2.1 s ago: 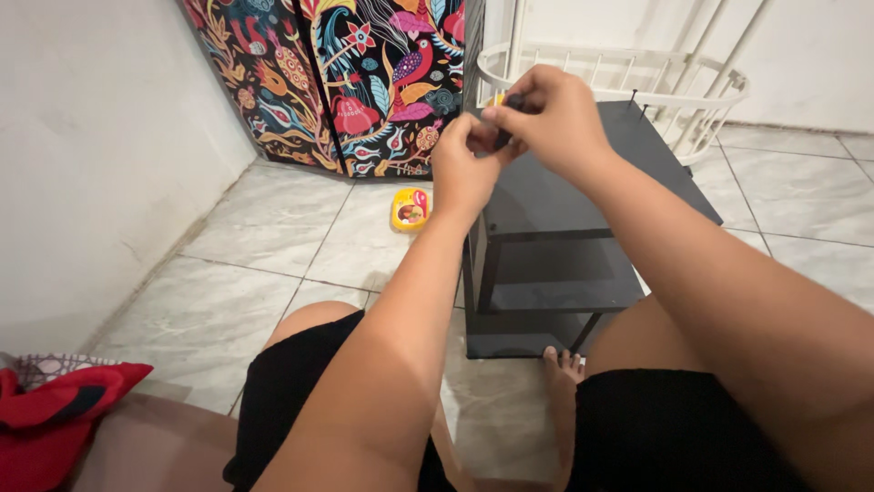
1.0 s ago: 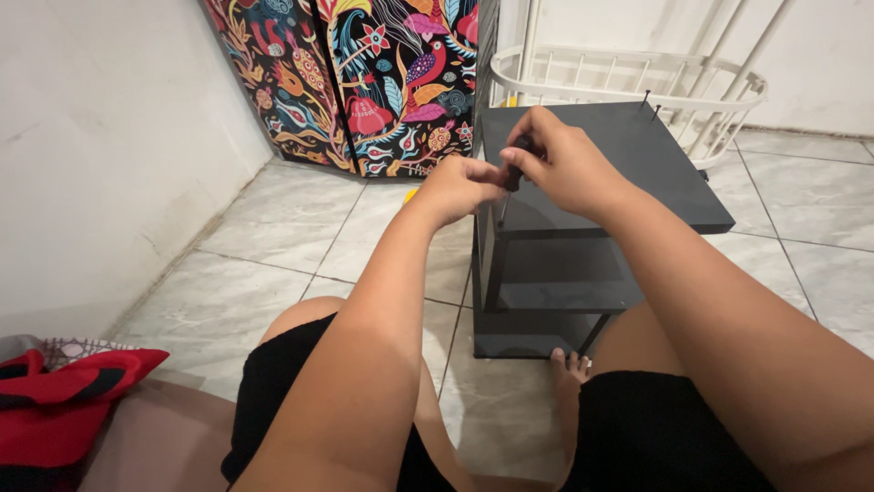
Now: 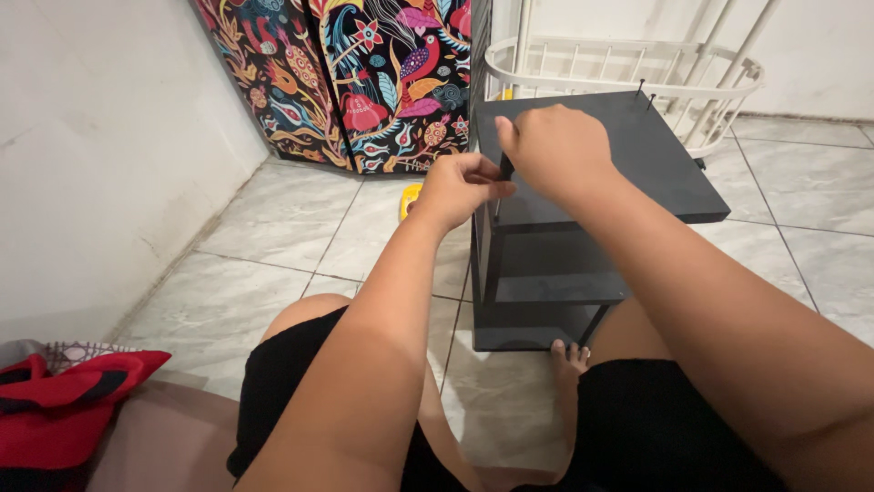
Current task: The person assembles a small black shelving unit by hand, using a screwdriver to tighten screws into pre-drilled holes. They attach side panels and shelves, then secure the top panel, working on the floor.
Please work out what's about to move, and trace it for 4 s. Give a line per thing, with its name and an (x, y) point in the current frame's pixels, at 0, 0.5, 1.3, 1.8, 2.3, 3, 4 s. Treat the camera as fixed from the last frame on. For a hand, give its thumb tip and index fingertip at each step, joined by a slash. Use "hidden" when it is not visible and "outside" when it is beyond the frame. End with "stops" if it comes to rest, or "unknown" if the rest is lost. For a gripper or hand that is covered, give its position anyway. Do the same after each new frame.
black-handled screwdriver: (505, 167) (475, 175) (504, 166) (499, 170) stops
right hand: (498, 128)/(531, 148) (514, 192)/(518, 184) (483, 135)/(520, 167) (493, 136)/(523, 161) (475, 141)/(532, 158) (481, 139)/(533, 153) (491, 159)/(527, 161)

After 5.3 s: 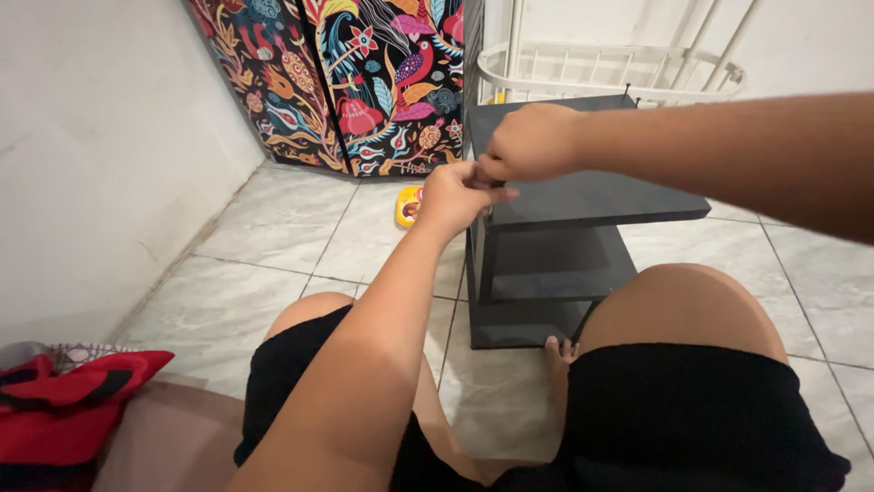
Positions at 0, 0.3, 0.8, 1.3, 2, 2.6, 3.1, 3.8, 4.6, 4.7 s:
right hand: (490, 165)/(517, 170) (493, 173)/(515, 160) (491, 159)/(521, 161) (493, 161)/(521, 148) (504, 172)/(512, 157) (499, 157)/(525, 147) (497, 166)/(495, 150) (510, 167)/(510, 160) (509, 167)/(515, 150) (510, 171)/(509, 150)

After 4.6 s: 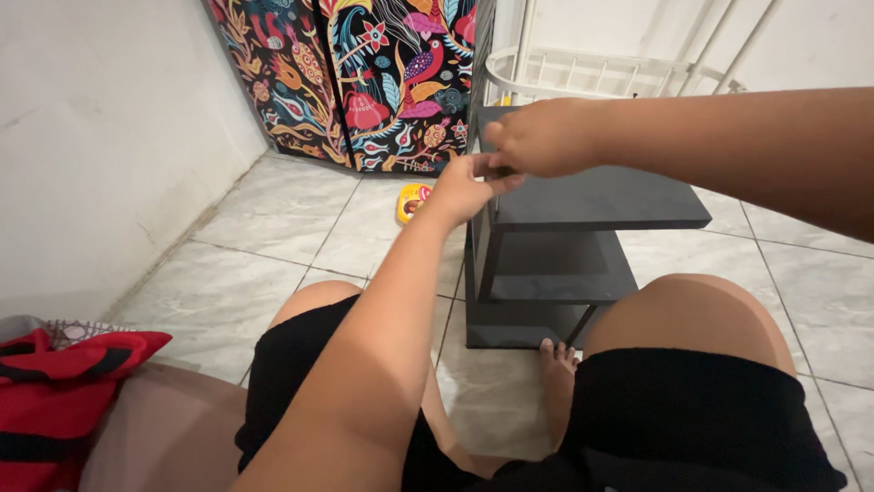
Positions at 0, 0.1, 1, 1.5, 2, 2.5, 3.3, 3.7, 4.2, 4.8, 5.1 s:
left hand: (519, 182)/(514, 170) (514, 184)/(518, 175) (507, 181)/(506, 169) (515, 182)/(500, 172) (504, 182)/(502, 171) (513, 187)/(497, 172) (511, 194)/(494, 190) (496, 214)/(489, 197) (496, 179)/(499, 177) (495, 176)/(502, 171) (497, 178)/(495, 170)
right hand: (511, 165)/(518, 148) (513, 169)/(512, 148) (512, 158)/(507, 139) (507, 148)/(533, 144) (514, 159)/(511, 142) (504, 156)/(525, 142) (504, 90)/(503, 115) (510, 65)/(512, 129) (477, 80)/(499, 137) (478, 133)/(510, 153) (489, 145)/(503, 134)

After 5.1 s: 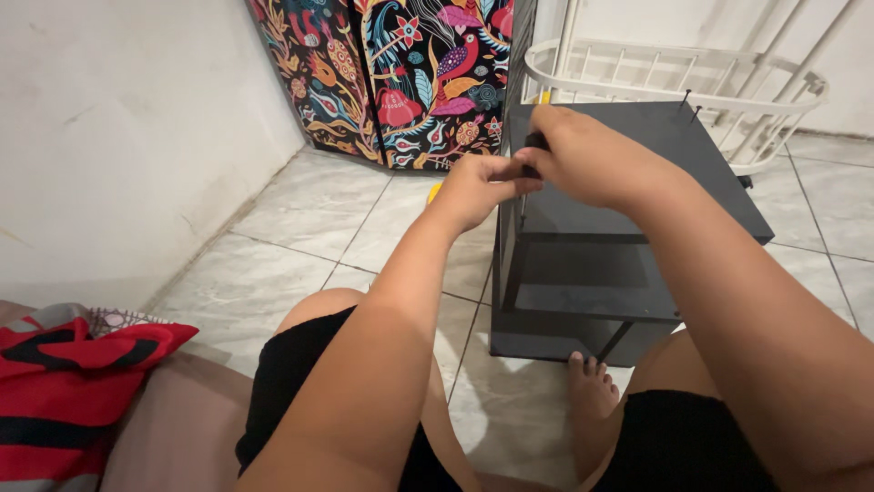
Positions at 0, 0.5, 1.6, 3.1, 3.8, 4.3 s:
left hand: (534, 188)/(533, 178) (543, 184)/(537, 175) (536, 178)/(542, 179) (537, 172)/(544, 162) (538, 180)/(542, 171) (547, 183)/(537, 171)
right hand: (527, 154)/(544, 141) (528, 143)/(550, 137) (534, 150)/(514, 116) (548, 134)/(537, 122) (540, 144)/(525, 131) (536, 137)/(548, 133)

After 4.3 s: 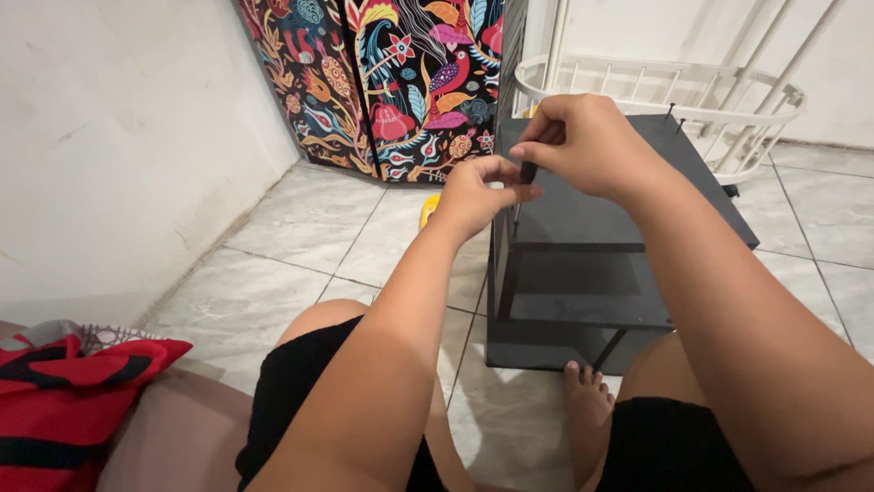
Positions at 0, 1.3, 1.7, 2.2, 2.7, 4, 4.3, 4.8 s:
black-handled screwdriver: (527, 172) (524, 161) (524, 165) (524, 167) (526, 162) hidden (739, 241) (752, 238)
black square top panel: (619, 178) (619, 178) (619, 178) (619, 178) (619, 178) (619, 178) (599, 176) (604, 147)
left hand: (535, 195)/(526, 183) (532, 190)/(520, 180) (533, 185)/(534, 169) (532, 190)/(527, 170) (531, 186)/(534, 176) (468, 155)/(464, 176) (503, 179)/(505, 188) (498, 158)/(501, 165)
right hand: (523, 151)/(535, 147) (520, 166)/(519, 133) (529, 159)/(517, 128) (522, 152)/(526, 133) (531, 151)/(514, 137) (732, 134)/(738, 164) (692, 178)/(710, 201) (708, 151)/(721, 185)

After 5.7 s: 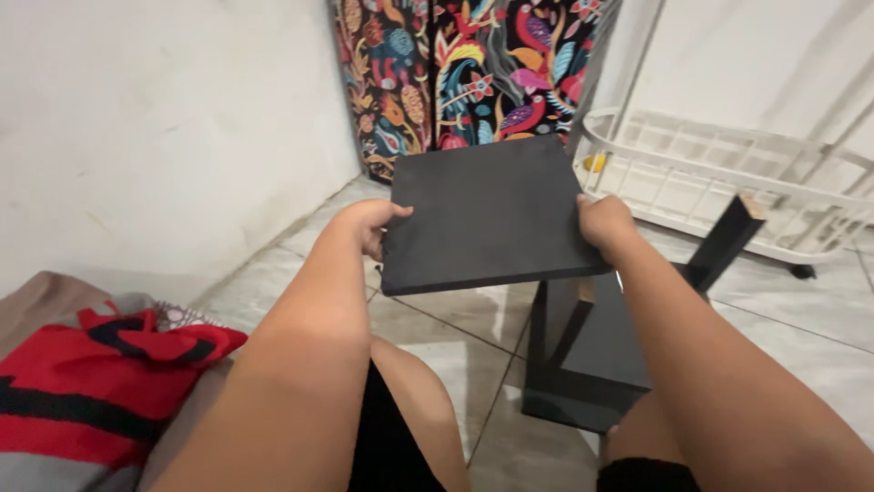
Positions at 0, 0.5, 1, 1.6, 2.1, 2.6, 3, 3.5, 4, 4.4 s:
black-handled screwdriver: (616, 273) hidden hidden hidden hidden (564, 264) (580, 242) (730, 223) (710, 273) hidden
black square top panel: (490, 213) (409, 242) (417, 247) (424, 254) (478, 274) stops
black shelving unit frame: (608, 335) (608, 335) (608, 335) (608, 335) (608, 335) (608, 335) (627, 275) (671, 285) (670, 303) (677, 308)
left hand: (410, 210)/(410, 228) (377, 266)/(356, 273) (402, 298)/(393, 309) (402, 305)/(396, 321) (423, 286)/(414, 307) (531, 190)/(512, 199) (560, 265)/(548, 277) (541, 292)/(515, 293) (621, 286)/(616, 291) (637, 320)/(631, 322)
right hand: (578, 195)/(594, 216) (490, 255)/(500, 269) (508, 315)/(512, 333) (503, 349)/(511, 353) (503, 335)/(504, 333) (563, 315)/(557, 288) (590, 324)/(571, 292) (653, 316)/(674, 276) (689, 355)/(685, 324) (743, 374)/(718, 352)

